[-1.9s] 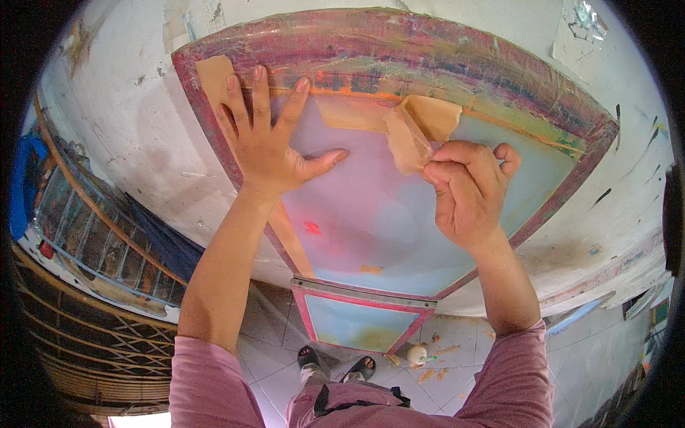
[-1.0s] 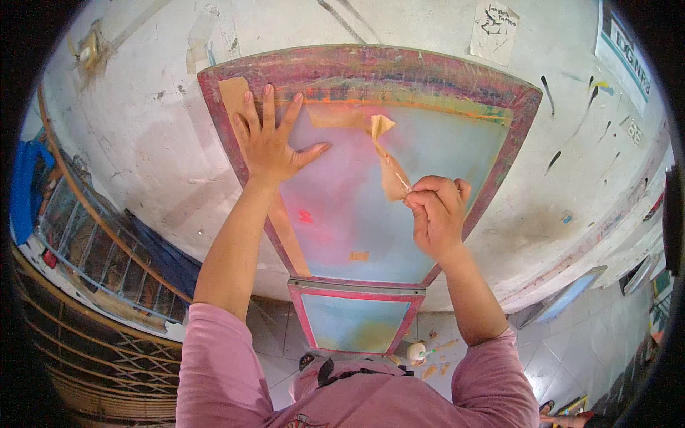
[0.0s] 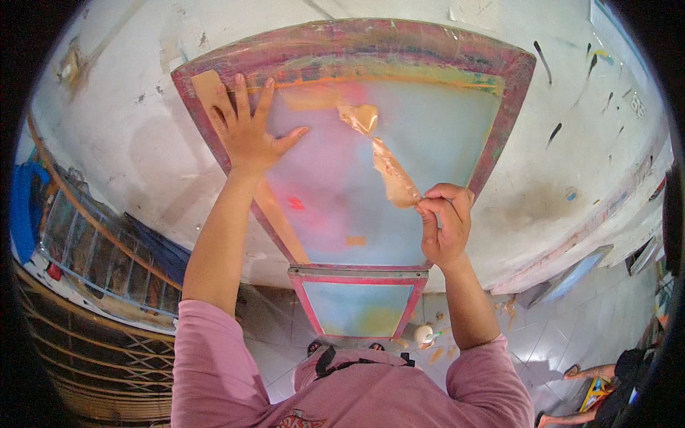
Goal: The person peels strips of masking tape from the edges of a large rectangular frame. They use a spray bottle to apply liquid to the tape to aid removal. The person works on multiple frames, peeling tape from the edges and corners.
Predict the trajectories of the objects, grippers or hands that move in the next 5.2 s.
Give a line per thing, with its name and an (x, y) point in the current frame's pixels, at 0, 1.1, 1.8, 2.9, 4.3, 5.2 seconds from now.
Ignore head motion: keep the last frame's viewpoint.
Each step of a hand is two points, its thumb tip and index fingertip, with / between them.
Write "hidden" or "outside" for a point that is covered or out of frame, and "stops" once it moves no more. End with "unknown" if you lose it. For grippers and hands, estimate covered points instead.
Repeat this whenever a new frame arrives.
crumpled brown tape strip: (381, 152) (325, 134) (312, 133) (519, 266) hidden hidden
long brown tape strip: (267, 198) (267, 198) (267, 198) (267, 198) (224, 163) (228, 171)
right hand: (419, 204)/(425, 206) (337, 128)/(364, 108) (313, 141)/(319, 133) (514, 271)/(521, 265) (232, 94)/(217, 74) (234, 124)/(229, 119)

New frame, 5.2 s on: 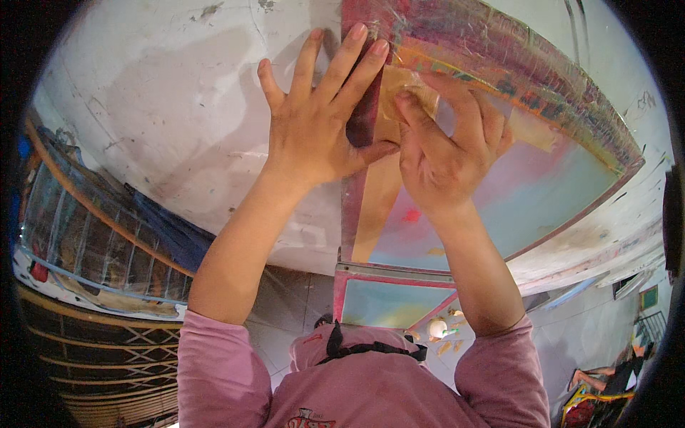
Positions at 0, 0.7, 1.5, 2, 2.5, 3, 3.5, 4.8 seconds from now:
long brown tape strip: (380, 177) (378, 187) (396, 170) (396, 170) (396, 144) (386, 146) (383, 153) (383, 176)
left hand: (391, 148)/(386, 50) (382, 143)/(388, 49) (405, 121)/(426, 27) (395, 122)/(432, 27) (376, 144)/(392, 124) (393, 54)/(417, 27) (381, 49)/(419, 26) (393, 104)/(367, 59)
right hand: (408, 108)/(404, 98) (398, 134)/(398, 111) (461, 94)/(450, 87) (423, 176)/(421, 165) (426, 91)/(407, 116) (408, 98)/(390, 113) (399, 126)/(384, 137) (386, 187)/(387, 183)

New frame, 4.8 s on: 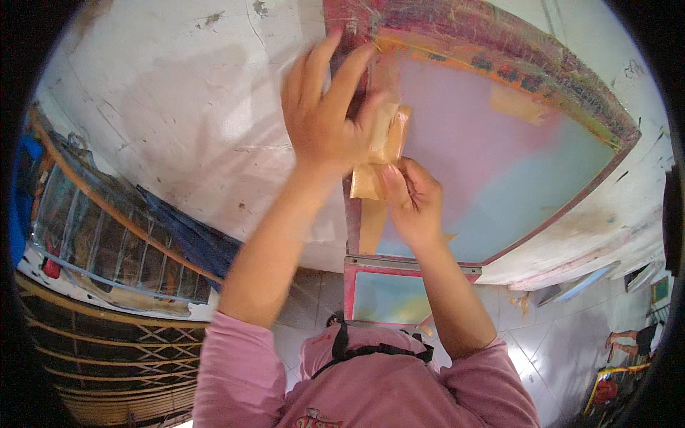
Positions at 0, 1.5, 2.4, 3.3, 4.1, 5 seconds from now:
long brown tape strip: (378, 160) (394, 152) (385, 172) (373, 198) (372, 181) (368, 197)
left hand: (380, 90)/(350, 51) (377, 141)/(371, 147) (371, 173)/(362, 179) (373, 173)/(373, 130) (373, 181)/(376, 125) (368, 183)/(370, 115)
right hand: (381, 169)/(383, 167) (385, 93)/(391, 85) (382, 92)/(388, 81) (381, 146)/(382, 149) (379, 150)/(382, 154) (375, 172)/(375, 173)

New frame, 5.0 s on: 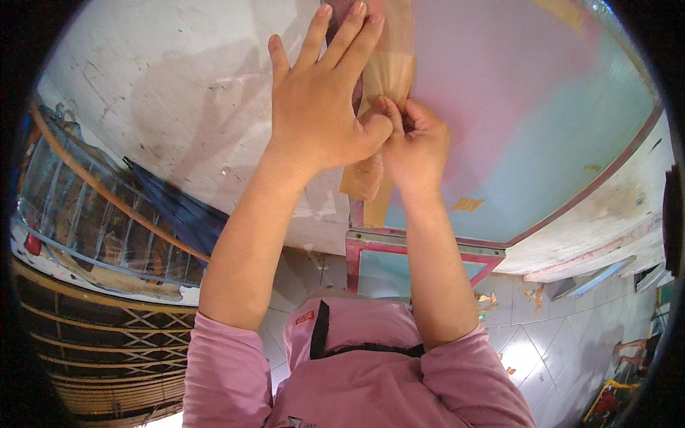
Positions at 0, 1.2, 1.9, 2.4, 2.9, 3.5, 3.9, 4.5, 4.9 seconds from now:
long brown tape strip: (375, 144) (361, 229) (495, 284) (541, 255) hidden hidden hidden hidden hidden
left hand: (374, 109)/(372, 13) (391, 106)/(370, 6) (394, 146)/(363, 79) (382, 179)/(350, 138) (452, 199)/(444, 204) (512, 253)/(517, 239) (502, 246)/(500, 232) (485, 243)/(481, 240) (406, 219)/(402, 221)
right hand: (383, 102)/(384, 107) (366, 228)/(370, 230) (511, 280)/(513, 271) (548, 279)/(550, 275) (529, 251)/(529, 246) (529, 269)/(530, 225) (518, 270)/(516, 224) (513, 267)/(520, 216) (504, 266)/(499, 240)

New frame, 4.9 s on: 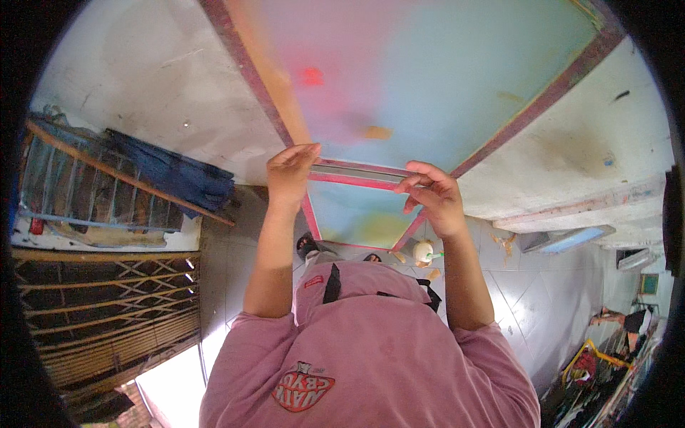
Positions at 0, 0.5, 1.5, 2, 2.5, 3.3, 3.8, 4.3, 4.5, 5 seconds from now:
left hand: (313, 146)/(316, 149) (200, 219)/(195, 215) (332, 132)/(343, 119) (348, 131)/(384, 126) stops
right hand: (412, 190)/(405, 165) (386, 178)/(385, 165) (385, 142)/(403, 134) (387, 144)/(387, 138) (383, 145)/(382, 139) (389, 133)/(379, 135) (383, 132)/(375, 133) (380, 133)/(376, 134) (379, 133)/(377, 135) (380, 140)/(382, 137)

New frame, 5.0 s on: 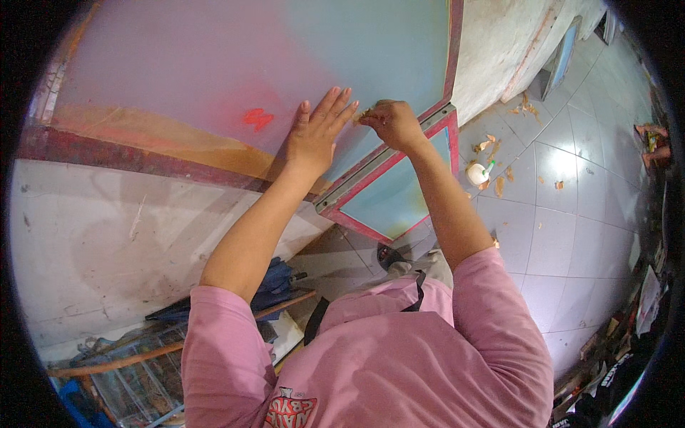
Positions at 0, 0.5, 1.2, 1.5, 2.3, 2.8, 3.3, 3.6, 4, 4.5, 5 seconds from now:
large red-edged screen printing frame: (284, 59) (284, 59) (284, 59) (284, 59) (284, 59) (284, 59) (284, 59) (284, 59) (290, 53) outside outside
small brown tape patch: (363, 117) (363, 113) (359, 113) (399, 118) (491, 137) hidden hidden hidden hidden hidden hidden
right hand: (363, 121)/(362, 117) (380, 119)/(373, 119) (379, 125)/(382, 123) (390, 118)/(391, 115) (497, 118)/(500, 111) (489, 98)/(503, 81) (484, 89)/(495, 72) (477, 73)/(475, 68) (436, 24)/(433, 15) unknown

